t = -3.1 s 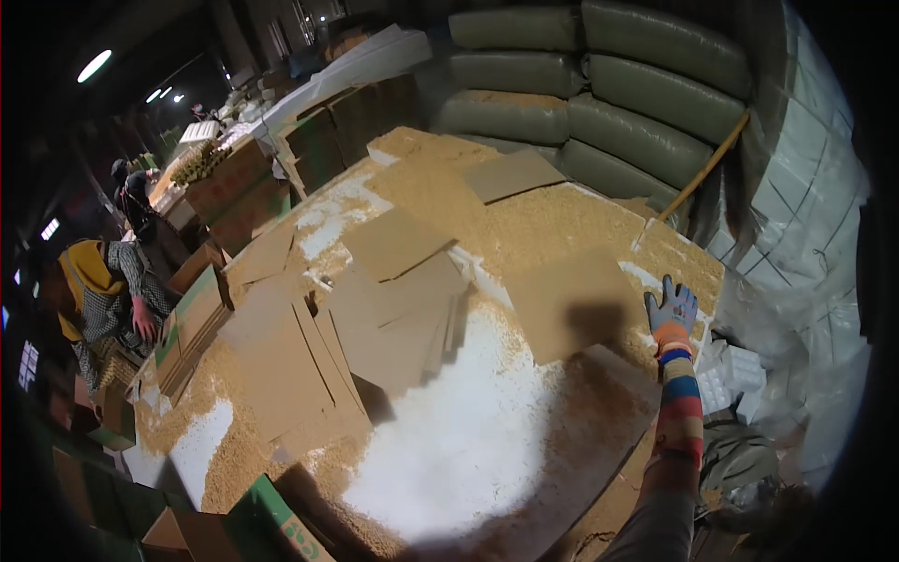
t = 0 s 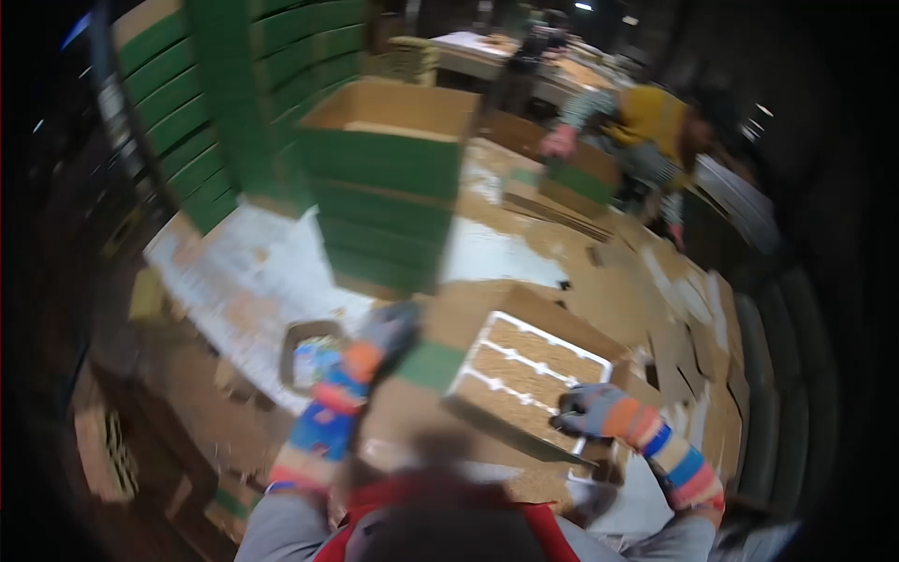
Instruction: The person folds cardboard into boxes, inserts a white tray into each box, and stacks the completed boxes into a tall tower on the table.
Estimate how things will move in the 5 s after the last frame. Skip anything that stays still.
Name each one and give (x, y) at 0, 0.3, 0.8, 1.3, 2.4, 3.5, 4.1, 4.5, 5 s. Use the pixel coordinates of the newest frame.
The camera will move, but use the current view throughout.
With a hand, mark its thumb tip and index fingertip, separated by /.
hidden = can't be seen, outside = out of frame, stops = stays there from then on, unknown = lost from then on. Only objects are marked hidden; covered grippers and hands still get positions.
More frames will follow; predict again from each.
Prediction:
green cardboard box: (541, 377) (571, 374) (571, 374) (548, 379) (534, 380) (546, 375) (609, 184) (406, 110) (396, 118)
green cardboard box: hidden hidden hidden hidden hidden hidden (466, 372) (466, 372) (488, 400)
brown cardboard sheet: hidden (716, 363) (680, 356) (690, 361) (545, 362) (530, 377) hidden hidden hidden
small printed leaflet: hidden hidden (298, 307) (515, 358) hidden hidden hidden hidden hidden
left hand: (431, 331)/(424, 315) (305, 349)/(290, 343) (313, 313)/(308, 303) (470, 346)/(466, 306) (472, 337)/(481, 315) (456, 326)/(464, 314) (348, 176)/(330, 139) (333, 162)/(327, 148) (454, 434)/(472, 387)
right hand: (564, 424)/(570, 413) (573, 387)/(574, 365) (653, 368)/(662, 360) (684, 383)/(684, 387) (565, 420)/(565, 417) (598, 406)/(588, 389) (637, 281)/(628, 265) (503, 139)/(494, 134) (495, 476)/(493, 451)

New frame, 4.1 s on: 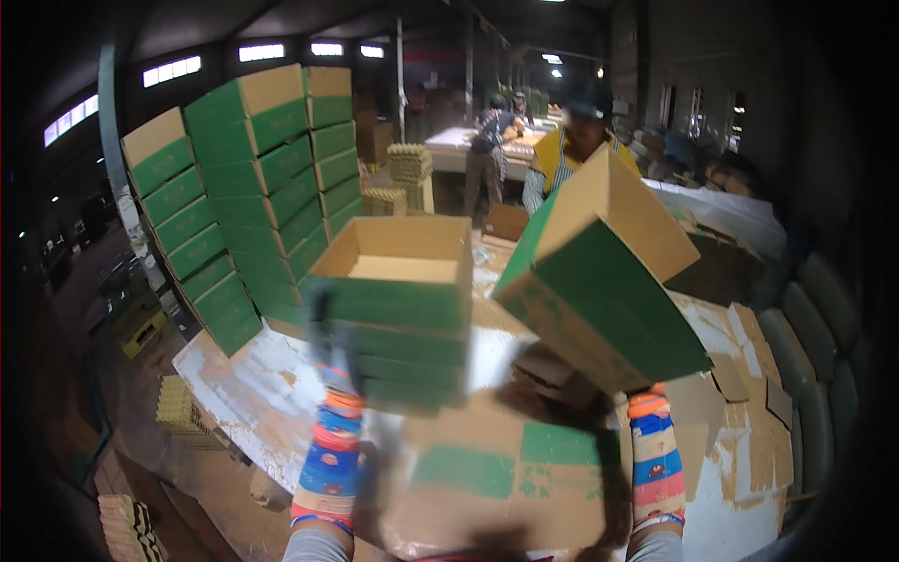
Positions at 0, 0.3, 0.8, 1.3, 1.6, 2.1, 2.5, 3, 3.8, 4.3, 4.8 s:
green cardboard box: (601, 274) (402, 245) (395, 258) stops
green cardboard box: (506, 471) (506, 471) (518, 496) (557, 475) (554, 465) (527, 488) (532, 490) (542, 460) (545, 466) (532, 470) (474, 518)
white foam tray with husks: (648, 514) (648, 514) (648, 514) (648, 514) (648, 514) (648, 514) (648, 514) (648, 514) (641, 499) (669, 375) (555, 472)
brown cardboard sheet: (698, 407) (698, 407) (698, 407) (698, 407) (698, 407) (698, 407) (698, 407) (698, 407) (604, 442) (558, 372) (558, 372)
left hand: (358, 324)/(337, 289) (344, 297)/(338, 283) (489, 531)/(501, 488) (506, 430)/(519, 415) (479, 405)/(484, 347) (493, 471)/(466, 401) (487, 473)/(484, 456) (440, 495)/(447, 473) (459, 442)/(472, 398) (481, 432)/(475, 401) (473, 418)/(476, 408)
right hand: (648, 353)/(637, 339) (497, 254)/(488, 249) (537, 560)/(532, 538) (576, 491)/(596, 441) (622, 544)/(632, 510) (587, 462)/(593, 441) (577, 505)/(602, 454) (575, 517)/(596, 488) (664, 494)/(676, 478) (717, 370)/(701, 358) (584, 437)/(580, 410)

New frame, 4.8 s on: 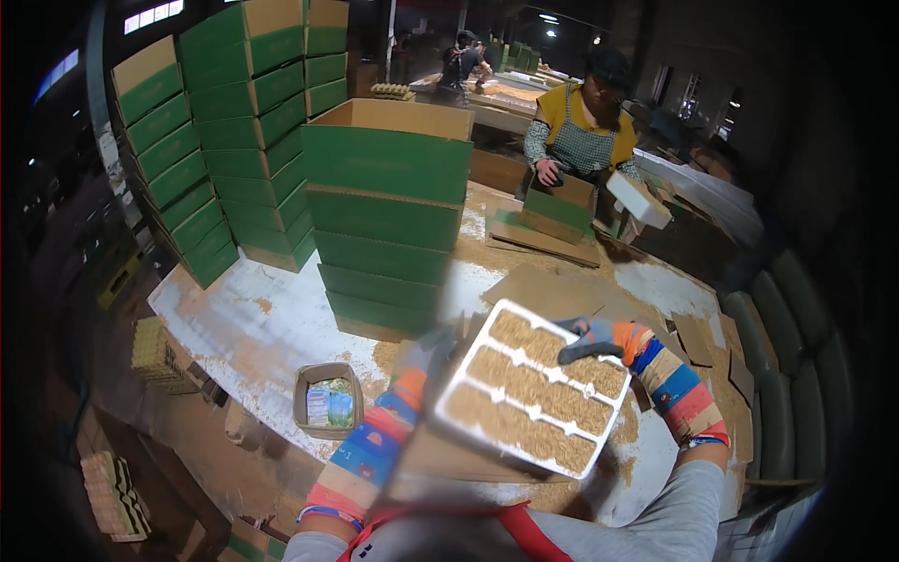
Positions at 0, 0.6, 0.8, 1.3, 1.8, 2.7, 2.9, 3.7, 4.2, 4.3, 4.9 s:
green cardboard box: (449, 443) (489, 402) (519, 398) (519, 398) (519, 398) (520, 392) (516, 387) (524, 393) stops
white foam tray with husks: (534, 389) (481, 408) (515, 403) (543, 351) (543, 351) (543, 351) (543, 351) (543, 351) (543, 351) (543, 351) hidden
brown cardboard sheet: (532, 299) (532, 299) (532, 299) (532, 299) (582, 386) (507, 396) (506, 400) (502, 405) (514, 405) (513, 405) (537, 410)
left hand: (447, 340)/(449, 331) (450, 345)/(451, 337) (356, 379)/(350, 368) (316, 377)/(308, 367) (319, 342)/(312, 346) (447, 356)/(463, 350) (414, 340)/(442, 353) (456, 362)/(462, 347) (455, 368)/(465, 351) (442, 352)/(467, 355) (485, 394)/(474, 357)
right hand: (559, 359)/(554, 336) (518, 388)/(516, 368) (502, 412)/(508, 400) (539, 379)/(536, 359) (592, 418)/(595, 407) (462, 414)/(459, 404) (592, 385)/(591, 365) (516, 452)/(499, 404) (462, 426)/(472, 373) (477, 418)/(487, 369) (565, 427)/(561, 415)

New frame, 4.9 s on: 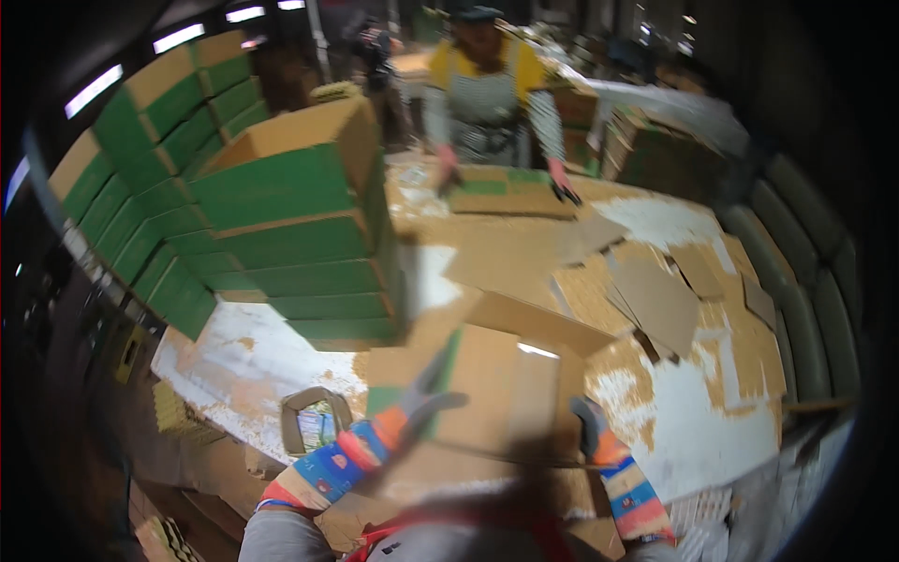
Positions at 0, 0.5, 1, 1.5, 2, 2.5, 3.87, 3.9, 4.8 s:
green cardboard box: (513, 386) (498, 89) (279, 134) (278, 123) stops
green cardboard box: hidden (447, 406) (447, 406) (472, 411) (490, 416) (451, 361) (463, 386) (462, 384) (469, 394)
left hand: (462, 395)/(450, 354) (219, 206)/(193, 189) (236, 218)/(230, 204) (444, 493)/(459, 450) (416, 447)/(442, 425) (372, 319)/(373, 280) (363, 373)/(372, 354) (373, 373)/(380, 349) (399, 395)/(401, 362)
right hand: (567, 411)/(562, 397) (558, 166)/(531, 151) (396, 116)/(379, 142) (499, 477)/(513, 431) (565, 441)/(564, 422) (543, 454)/(544, 432) (538, 433)/(549, 393) (552, 422)/(560, 390) (591, 276)/(597, 271)

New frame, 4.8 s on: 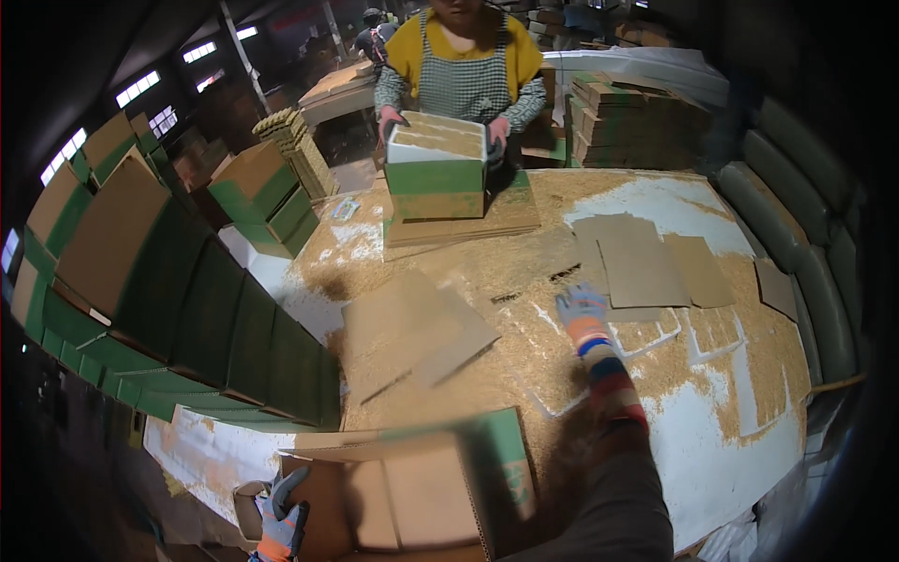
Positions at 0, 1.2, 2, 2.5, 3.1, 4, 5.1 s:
green cardboard box: (386, 499) (420, 502) (452, 484) (432, 498) (432, 498) (432, 493) (87, 212)
white foam tray with husks: (551, 351) (373, 451) (445, 483) (438, 493) (438, 493) hidden hidden
brown cardboard sheet: hidden hidden hidden (552, 254) (572, 283) (473, 493) hidden
small printed leaflet: hidden hidden hidden (277, 498) (226, 468) hidden hidden
left hand: (303, 511)/(301, 477) (331, 458)/(324, 422) (336, 454)/(335, 432) (275, 500)/(272, 505) (237, 481)/(236, 466) (396, 487)/(394, 456) (88, 314)/(98, 290)
right hand: (547, 306)/(555, 296) (447, 393)/(448, 351) (479, 464)/(475, 447) (490, 330)/(511, 305) (605, 300)/(612, 299) (517, 511)/(516, 481) (197, 156)/(222, 130)

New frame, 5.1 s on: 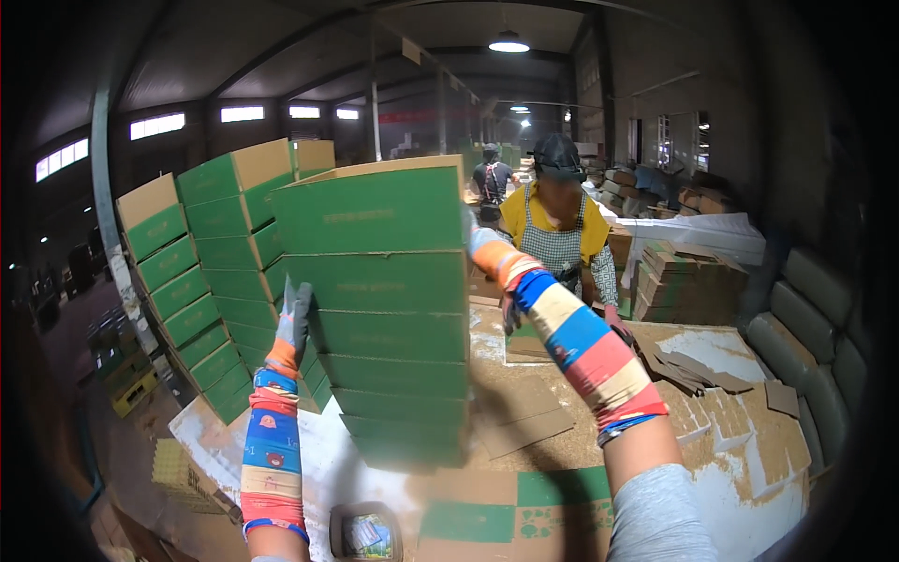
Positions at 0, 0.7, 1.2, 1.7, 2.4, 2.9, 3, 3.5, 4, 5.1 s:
green cardboard box: (513, 513) (525, 524) (564, 491) (534, 509) (537, 535) (536, 493) (524, 499) (464, 513) (458, 519) (520, 501)
white foam tray with husks: (726, 417) (726, 417) (726, 417) (726, 417) (726, 417) (726, 417) (726, 417) (725, 415) (701, 459) (618, 407)
left hand: (302, 285)/(304, 272) outside (488, 477)/(504, 470) (472, 493)/(470, 459) (487, 517)/(457, 468) (457, 546)/(449, 517) (431, 545)/(427, 525) (399, 483)/(401, 454) (409, 486)/(411, 467) (463, 464)/(456, 447)
right hand: (492, 239)/(498, 229) outside/(548, 554) (586, 486)/(590, 455) (607, 550)/(601, 527) (568, 531)/(568, 489) (575, 540)/(582, 507) (565, 547)/(577, 527) (694, 442)/(712, 426) (671, 488)/(680, 478) (664, 378)/(634, 388)

